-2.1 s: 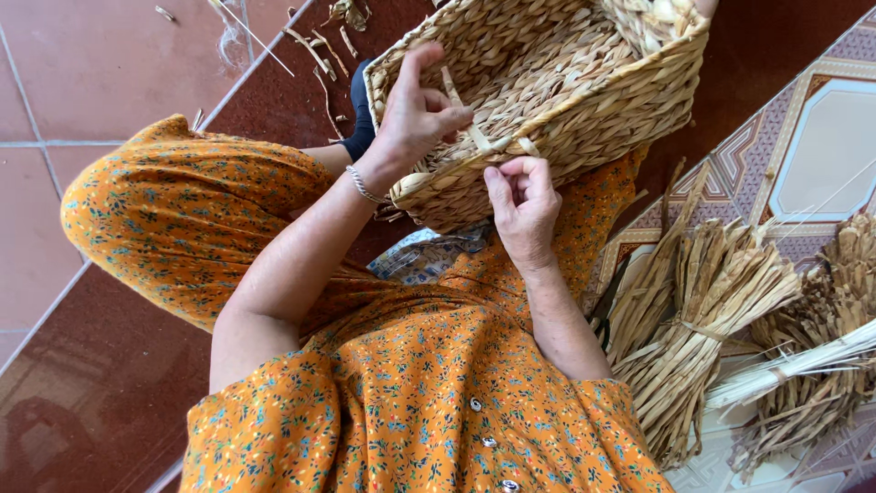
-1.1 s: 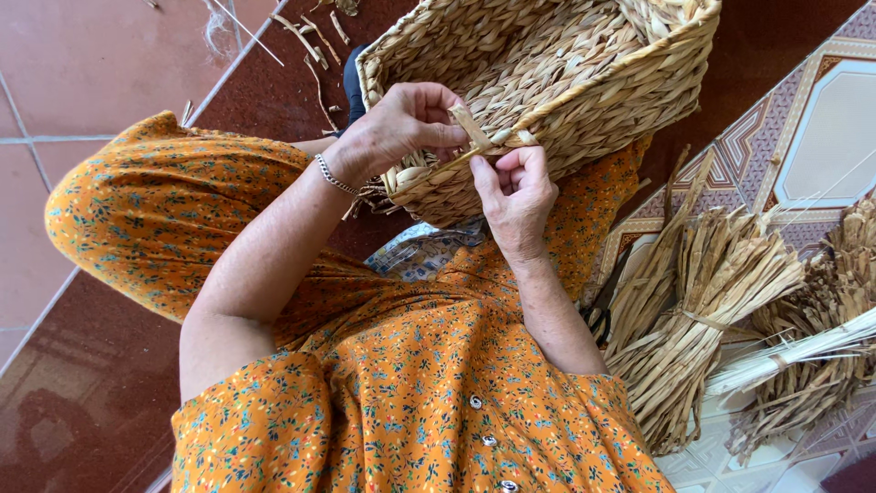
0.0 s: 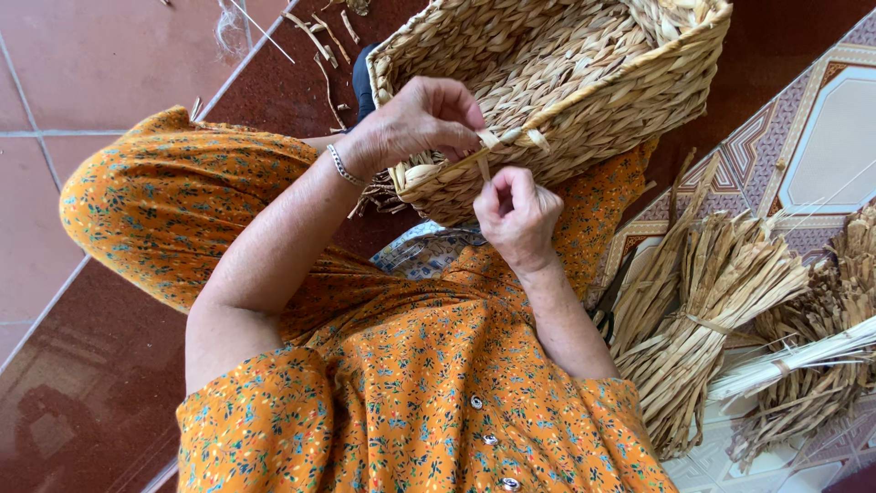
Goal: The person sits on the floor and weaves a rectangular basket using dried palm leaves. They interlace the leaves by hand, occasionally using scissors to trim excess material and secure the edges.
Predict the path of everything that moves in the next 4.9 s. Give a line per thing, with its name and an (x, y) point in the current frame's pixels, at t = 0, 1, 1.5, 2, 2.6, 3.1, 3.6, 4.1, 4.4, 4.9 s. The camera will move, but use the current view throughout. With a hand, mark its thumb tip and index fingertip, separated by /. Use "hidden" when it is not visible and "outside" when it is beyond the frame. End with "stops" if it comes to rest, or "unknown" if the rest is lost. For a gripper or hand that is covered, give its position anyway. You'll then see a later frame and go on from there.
short dried leaf strip: (485, 157) (482, 170) (476, 183) (457, 154) (464, 134) (465, 131) (466, 135) (467, 138) (471, 141) (469, 174)
left hand: (474, 139)/(477, 128) (474, 162)/(479, 136) (474, 160)/(470, 147) (469, 145)/(461, 138) (466, 115)/(463, 105) (452, 121)/(461, 113) (465, 136)/(466, 132) (462, 143)/(469, 133) (467, 143)/(473, 138) (473, 149)/(468, 147)
right hand: (491, 179)/(500, 185) (485, 191)/(489, 210) (475, 207)/(480, 228) (495, 149)/(502, 123) (485, 176)/(475, 156) (491, 179)/(476, 154) (477, 172)/(477, 159) (472, 163)/(491, 160) (466, 163)/(483, 163) (466, 196)/(474, 201)

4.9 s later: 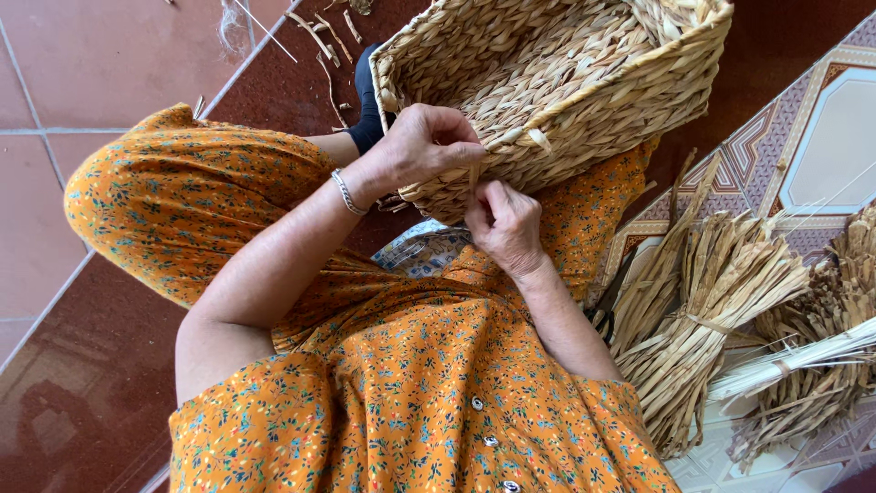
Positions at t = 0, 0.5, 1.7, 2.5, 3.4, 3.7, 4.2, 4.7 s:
rectangular woven basket: (549, 93) (550, 95) (614, 28) (642, 38) (611, 12) (622, 20) stops
black scissors: (606, 304) (606, 304) (656, 299) (678, 327) (642, 99) (649, 115) (648, 244) (646, 240)
short dried leaf strip: (475, 175) (472, 183) (566, 97) (602, 86) (602, 86) (602, 86) (602, 86) (592, 35)
left hand: (481, 151)/(476, 148) (486, 155)/(469, 156) (559, 71)/(563, 84) (664, 20)/outside outside outside (585, 110)/(625, 31) (597, 17)/(602, 20)
right hand: (473, 198)/(480, 203) (473, 190)/(477, 201) (649, 301)/(667, 299) (680, 350)/(645, 331) (611, 111)/(680, 58) (626, 128)/(676, 86) (637, 251)/(667, 241) (698, 177)/(713, 162)

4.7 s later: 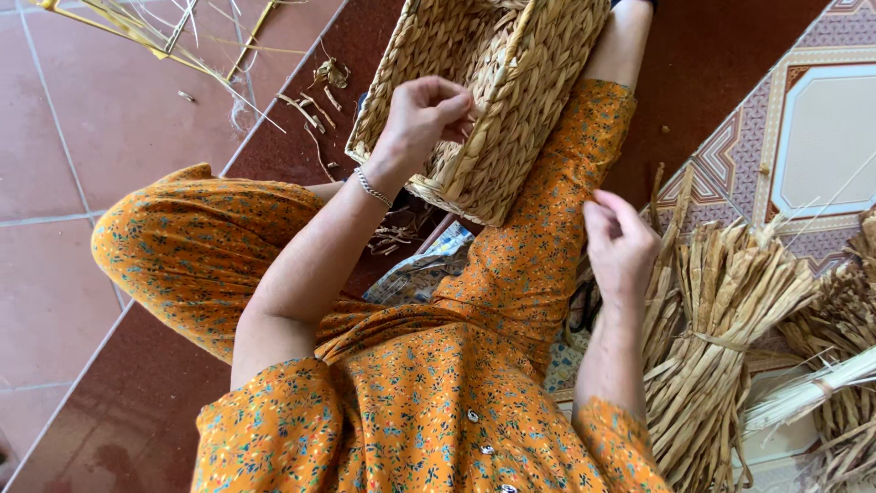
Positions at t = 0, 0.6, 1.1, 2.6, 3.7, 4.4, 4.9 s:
rectangular woven basket: (479, 93) (457, 105) (458, 109) (459, 103) (477, 93) (519, 52) (529, 114)
short dried leaf strip: (474, 110) (464, 140) (466, 135) (471, 154) hidden hidden hidden
long dried leaf strip: hidden hidden hidden hidden hidden (649, 257) (573, 238)
left hand: (464, 98)/(469, 99) (451, 142)/(453, 129) (447, 132)/(451, 123) (461, 152)/(454, 142) (445, 131)/(444, 150) (456, 93)/(453, 84) (577, 214)/(585, 209)
right hand: (593, 206)/(602, 192) (471, 148)/(486, 146) (472, 148)/(487, 147) (479, 147)/(482, 165) (510, 213)/(520, 223) (635, 277)/(637, 281) (578, 268)/(578, 261)

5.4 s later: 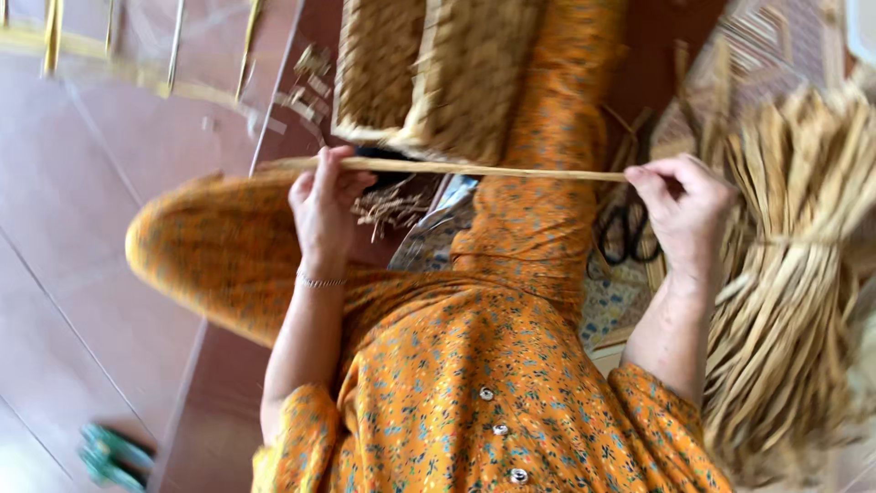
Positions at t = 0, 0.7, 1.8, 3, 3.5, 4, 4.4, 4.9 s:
rectangular woven basket: (431, 55) (431, 55) (431, 55) (431, 55) (431, 55) (395, 40) (409, 43) (404, 46)
black scissors: (632, 203) (632, 203) (642, 205) (649, 183) (605, 160) stops
long dried leaf strip: (479, 170) (481, 164) (484, 163) (467, 169) (570, 155) (800, 30) (548, 81) (537, 84)
left hand: (324, 156)/(344, 157) (351, 170)/(363, 164) (350, 187)/(360, 179) (364, 187)/(376, 181) (432, 197)/(446, 192) (419, 86)/(401, 74) (401, 86)/(401, 93) (401, 99)/(407, 93)
right hand: (631, 167)/(646, 171) (647, 138)/(663, 146) (640, 239)/(656, 215) (629, 198)/(647, 180) (731, 118)/(700, 100) (625, 34)/(614, 14) (448, 79)/(457, 77) (425, 77)/(440, 79)

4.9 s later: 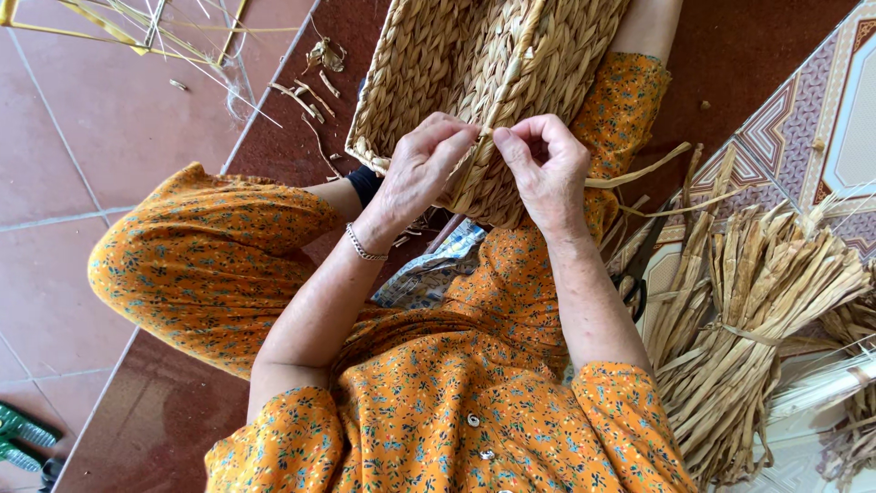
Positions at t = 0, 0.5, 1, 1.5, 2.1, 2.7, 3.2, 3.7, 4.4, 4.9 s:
long dried leaf strip: (600, 182) (594, 171) (595, 173) (595, 183) (604, 181) (603, 179) (608, 183) (607, 184) (612, 184) (509, 157)
left hand: (468, 141)/(473, 136) (477, 138)/(480, 120) (474, 133)/(481, 125) (474, 126)/(475, 131) (466, 142)/(462, 138) (459, 112)/(474, 117) (444, 112)/(457, 122) (440, 111)/(467, 119) (484, 142)/(487, 132) (480, 144)/(472, 135)
right hand: (501, 132)/(511, 139) (494, 130)/(505, 135) (491, 131)/(503, 135) (489, 130)/(505, 121) (498, 129)/(506, 123) (492, 133)/(503, 125) (496, 137)/(506, 129) (487, 127)/(503, 130) (495, 129)/(503, 120) (520, 171)/(542, 176)

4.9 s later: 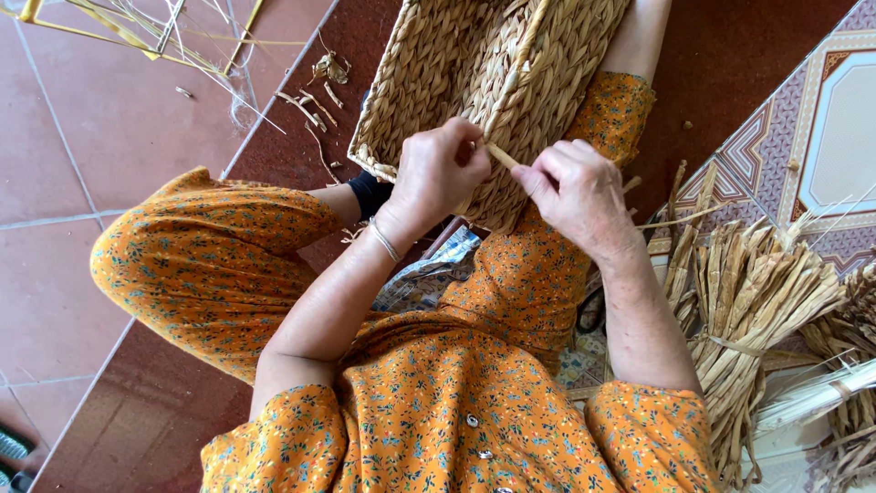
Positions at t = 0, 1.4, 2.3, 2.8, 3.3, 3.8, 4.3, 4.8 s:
long dried leaf strip: (506, 160) (390, 106) (364, 92) (351, 91) (372, 73) (406, 39) (392, 58) (400, 52)
left hand: (479, 148)/(472, 139) (369, 85)/(386, 100) (379, 106)/(381, 86) (300, 74)/(337, 106) (456, 148)/(451, 137) (472, 155)/(466, 148) (469, 152)/(471, 148) (471, 144)/(467, 143)
right hand: (517, 172)/(537, 178) (487, 147)/(495, 148) (488, 147)/(496, 143) (489, 151)/(495, 147) (480, 157)/(492, 148) (482, 156)/(496, 148) (483, 169)/(488, 158) (492, 163)/(499, 167)

